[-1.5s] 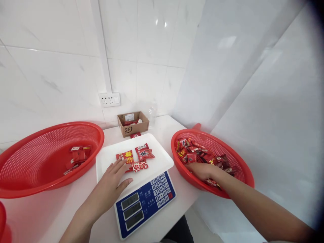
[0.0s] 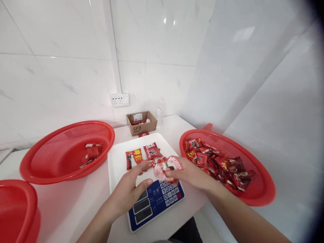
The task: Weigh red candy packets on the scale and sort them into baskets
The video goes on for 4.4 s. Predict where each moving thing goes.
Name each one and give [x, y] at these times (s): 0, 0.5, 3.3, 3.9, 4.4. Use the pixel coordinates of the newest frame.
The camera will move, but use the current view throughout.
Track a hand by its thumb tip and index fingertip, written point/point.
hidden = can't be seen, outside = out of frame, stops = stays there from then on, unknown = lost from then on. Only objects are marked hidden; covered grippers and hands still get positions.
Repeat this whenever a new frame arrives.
round pink and white packet: [168, 168] [140, 175] [143, 170] stops
red packet with gold edge: hidden hidden [209, 153] [154, 163] [153, 165]
small red and gold candy: [173, 181] [161, 152] [146, 154] stops
left hand: [149, 178]/[150, 163] [136, 171]/[137, 167] [151, 218]/[152, 193] [139, 180]/[144, 168] [145, 175]/[146, 161]
right hand: [165, 172]/[162, 167] [157, 153]/[152, 149] [203, 152]/[201, 150] [158, 167]/[151, 161] [153, 165]/[150, 153]

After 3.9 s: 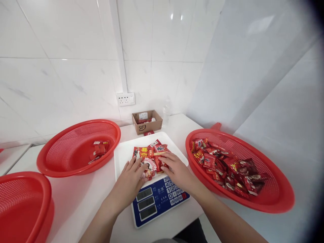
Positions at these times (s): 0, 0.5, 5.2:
red plastic basket: [79, 148] [79, 148] outside
left hand: [144, 177]/[149, 166] [150, 174]/[151, 160] outside/[24, 206]
right hand: [163, 166]/[156, 159] [158, 164]/[155, 152] [191, 173]/[187, 162]

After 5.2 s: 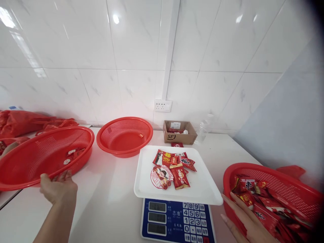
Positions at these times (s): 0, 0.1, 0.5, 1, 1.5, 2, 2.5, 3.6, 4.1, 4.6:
red plastic basket: [43, 157] [40, 158] [63, 156] stops
round pink and white packet: [161, 177] [161, 177] [161, 177] [161, 177] [164, 177] [165, 182] [133, 150] hidden [122, 141] [122, 141]
red packet with gold edge: [180, 177] [180, 177] [180, 177] [180, 177] [178, 175] [182, 178] [137, 139] hidden hidden hidden
left hand: [70, 164]/[81, 164] [81, 165]/[88, 165] [114, 151]/[118, 152] [118, 158]/[112, 150] [167, 186]/[169, 169] [169, 172]/[172, 173] [138, 138]/[137, 138] [144, 137]/[142, 131] [189, 180]/[189, 157] [164, 152]/[166, 151]
right hand: [224, 215]/[221, 197] [224, 215]/[221, 197] [225, 213]/[221, 196] [218, 206]/[214, 190] [183, 182]/[177, 169] [189, 184]/[185, 170] [206, 190]/[200, 178] [218, 199]/[213, 186] [217, 199]/[211, 187] [216, 198]/[210, 187]

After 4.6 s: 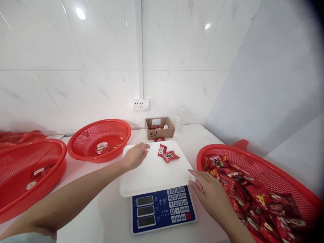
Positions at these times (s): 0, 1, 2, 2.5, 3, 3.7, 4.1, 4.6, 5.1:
red packet with black and white lettering: [171, 156] [178, 161] hidden [105, 150] stops
red packet with yellow lettering and couple picture: hidden hidden hidden hidden hidden hidden hidden [242, 165] [152, 164]
square red candy packet: hidden hidden hidden hidden hidden hidden hidden [245, 189] [155, 190]
left hand: [146, 149]/[148, 148] [184, 166]/[178, 158] [127, 140]/[128, 130] [137, 160]/[140, 147] [138, 164]/[141, 150] [142, 167]/[145, 154] [147, 171]/[150, 157] [148, 173]/[151, 160] [148, 167]/[150, 152]
right hand: [192, 179]/[187, 171] [191, 180]/[188, 172] [226, 193]/[215, 177] [233, 196]/[224, 190] [223, 202]/[220, 199] [243, 224]/[215, 198] [225, 202]/[214, 193] [231, 163]/[227, 160] [151, 167]/[152, 154]

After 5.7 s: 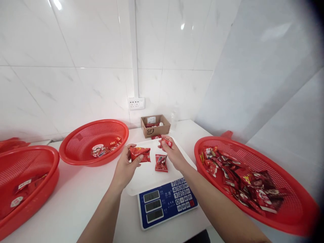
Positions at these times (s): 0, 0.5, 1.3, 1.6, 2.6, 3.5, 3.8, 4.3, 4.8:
red packet with yellow lettering and couple picture: [140, 154] [141, 153] [138, 150] [139, 150] [156, 162] [155, 160] [155, 160] [159, 161] [164, 167]
red candy packet with white print: [167, 142] [177, 141] [153, 165] [153, 176] stops
left hand: [143, 154]/[136, 146] [142, 156]/[136, 144] [139, 152]/[132, 142] [140, 153]/[133, 142] [152, 161]/[152, 164] [154, 164]/[156, 160] [155, 164]/[157, 162] [159, 170]/[161, 163] [164, 179]/[168, 169]
right hand: [162, 140]/[161, 137] [172, 140]/[173, 134] [149, 177]/[145, 161] [161, 171]/[158, 158] [156, 168]/[151, 161] [158, 167]/[152, 162] [157, 169]/[151, 162] [159, 165]/[152, 160] [160, 167]/[154, 162]

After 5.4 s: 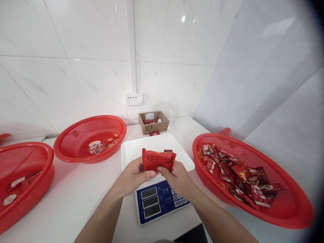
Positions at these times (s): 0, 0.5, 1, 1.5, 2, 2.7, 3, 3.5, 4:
red packet with yellow lettering and couple picture: [158, 161] [158, 163] [155, 160] [157, 157] [156, 159] [153, 158] [157, 158] stops
left hand: [158, 170]/[161, 163] [154, 168]/[155, 156] [150, 159]/[147, 148] [155, 162]/[156, 153] [156, 164]/[157, 155] [158, 166]/[161, 159] [148, 156]/[147, 157] [156, 162]/[155, 164] [158, 164]/[156, 170]
right hand: [157, 165]/[148, 160] [161, 164]/[154, 163] [164, 161]/[164, 142] [162, 159]/[160, 164] [163, 158]/[164, 168] [158, 163]/[154, 166] [160, 160]/[156, 160] [158, 163]/[154, 165] [157, 163]/[151, 162]

